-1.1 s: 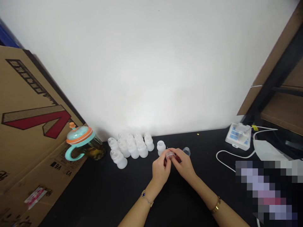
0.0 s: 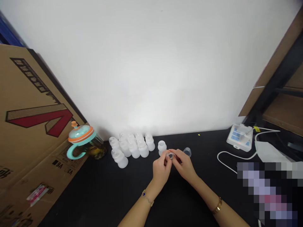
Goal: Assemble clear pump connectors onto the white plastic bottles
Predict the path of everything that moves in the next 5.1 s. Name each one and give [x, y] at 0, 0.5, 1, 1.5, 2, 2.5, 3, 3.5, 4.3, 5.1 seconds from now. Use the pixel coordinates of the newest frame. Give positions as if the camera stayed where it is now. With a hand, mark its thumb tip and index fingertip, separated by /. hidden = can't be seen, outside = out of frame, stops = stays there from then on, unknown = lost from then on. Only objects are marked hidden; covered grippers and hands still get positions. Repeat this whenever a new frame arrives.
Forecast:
clear pump connector with thin nozzle: [170, 156] [170, 156] [171, 157] [172, 156] [172, 155] [177, 149] [179, 146] [179, 144] [173, 149] [172, 150]
white plastic bottle: [162, 148] [162, 148] [162, 148] [162, 148] [162, 148] [162, 148] [165, 150] [172, 154] [174, 158] [173, 158]
left hand: [169, 156]/[172, 153] [170, 156]/[172, 155] [170, 157]/[173, 154] [171, 158]/[172, 154] [171, 156]/[173, 150] [167, 153]/[158, 143] [165, 151]/[155, 141] [172, 155]/[169, 148] stops
right hand: [172, 155]/[167, 152] [173, 155]/[167, 154] [173, 156]/[168, 152] [174, 157]/[168, 152] [174, 155]/[169, 149] [179, 149]/[176, 145] [180, 146]/[180, 140] [182, 144]/[181, 140] [175, 152]/[174, 147] [173, 155]/[173, 153]

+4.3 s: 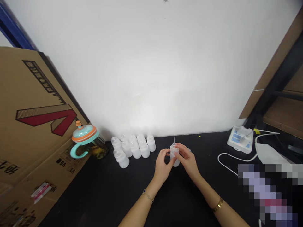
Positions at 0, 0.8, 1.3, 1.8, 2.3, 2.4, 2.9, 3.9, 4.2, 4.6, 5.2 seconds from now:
clear pump connector with thin nozzle: [174, 149] [173, 151] [173, 151] [173, 151] [173, 151] [174, 152] [174, 151] [175, 153] [177, 154] [178, 155] [176, 153]
white plastic bottle: [175, 158] [173, 158] [173, 162] [172, 164] [169, 161] [169, 160] [169, 158] [169, 159] [170, 161] [172, 161] [169, 159]
right hand: [175, 152]/[175, 147] [173, 155]/[174, 154] [174, 155]/[176, 153] [175, 152]/[173, 146] [173, 153]/[174, 148] [172, 154]/[174, 149] [175, 151]/[174, 144] [173, 152]/[175, 151] [172, 152]/[177, 153] [172, 152]/[180, 156] [174, 151]/[175, 150]

